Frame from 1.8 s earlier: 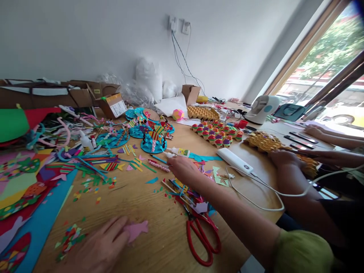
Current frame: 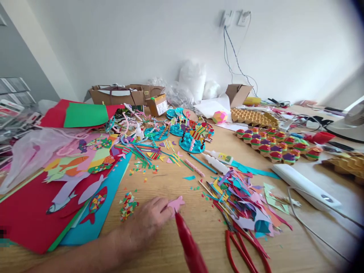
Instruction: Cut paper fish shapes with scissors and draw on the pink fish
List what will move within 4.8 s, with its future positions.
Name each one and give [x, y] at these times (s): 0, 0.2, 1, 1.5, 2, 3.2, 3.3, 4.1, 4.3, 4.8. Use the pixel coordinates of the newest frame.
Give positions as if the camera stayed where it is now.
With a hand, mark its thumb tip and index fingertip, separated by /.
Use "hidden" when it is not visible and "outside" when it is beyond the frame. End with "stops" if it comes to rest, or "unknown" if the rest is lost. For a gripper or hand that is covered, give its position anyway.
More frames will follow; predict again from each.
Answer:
red pen: [195, 189] [191, 197] [202, 196] [226, 236] [230, 243] [186, 184] stops
teal marker: [202, 163] [202, 163] [202, 163] [202, 163] [202, 163] [202, 163] [195, 157] [218, 215] [215, 207] [237, 261]

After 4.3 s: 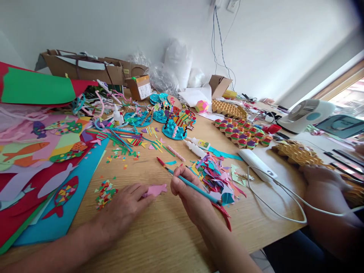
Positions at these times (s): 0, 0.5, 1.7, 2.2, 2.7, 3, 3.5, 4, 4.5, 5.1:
teal marker: [194, 187] [208, 225] [179, 187] [175, 190] [174, 189] stops
left hand: [147, 201]/[157, 200] [139, 197]/[155, 199] [141, 200]/[157, 195] [141, 200]/[154, 194] stops
right hand: [172, 179]/[174, 178] [198, 210]/[192, 203] [162, 188]/[159, 190] [156, 188]/[156, 191] [154, 189]/[155, 193] stops

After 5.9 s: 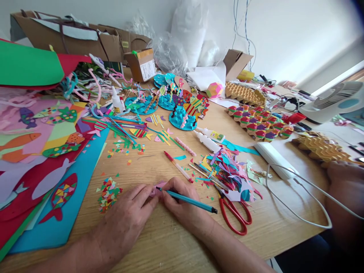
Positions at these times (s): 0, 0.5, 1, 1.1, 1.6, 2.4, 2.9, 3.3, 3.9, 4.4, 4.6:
teal marker: [188, 199] [188, 199] [191, 198] [200, 199] [192, 200] stops
right hand: [163, 191]/[163, 194] [164, 192]/[162, 194] [166, 191]/[166, 195] [172, 189]/[172, 194] [166, 192]/[165, 196] stops

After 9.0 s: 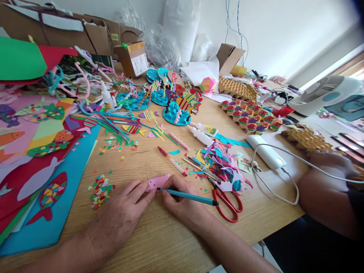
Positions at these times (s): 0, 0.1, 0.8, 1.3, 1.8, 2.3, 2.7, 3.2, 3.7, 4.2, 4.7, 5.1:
teal marker: [188, 196] [188, 196] [188, 196] [188, 196] [188, 195] [187, 195] [188, 195] [188, 195] [188, 194] [194, 192] [197, 187] [189, 183]
right hand: [166, 191]/[164, 194] [166, 191]/[164, 194] [166, 191]/[164, 193] [166, 191]/[164, 193] [165, 191]/[164, 194] [166, 190]/[164, 194] [166, 190]/[165, 193] [166, 190]/[164, 193] [166, 190]/[164, 193] [170, 186]/[169, 189] [168, 181]/[167, 183] [166, 182]/[165, 183]

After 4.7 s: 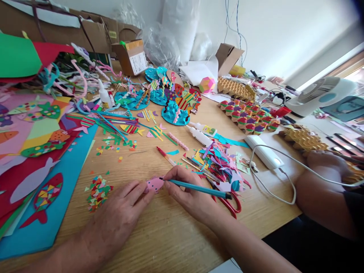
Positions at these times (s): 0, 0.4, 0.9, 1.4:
teal marker: [196, 187] [188, 184] [189, 190] [184, 171]
left hand: [138, 199]/[155, 190] [139, 200]/[153, 190] [136, 199]/[153, 192] [131, 197]/[151, 197]
right hand: [167, 182]/[165, 184] [165, 183]/[163, 184] [167, 177]/[163, 179] [175, 158]/[169, 151]

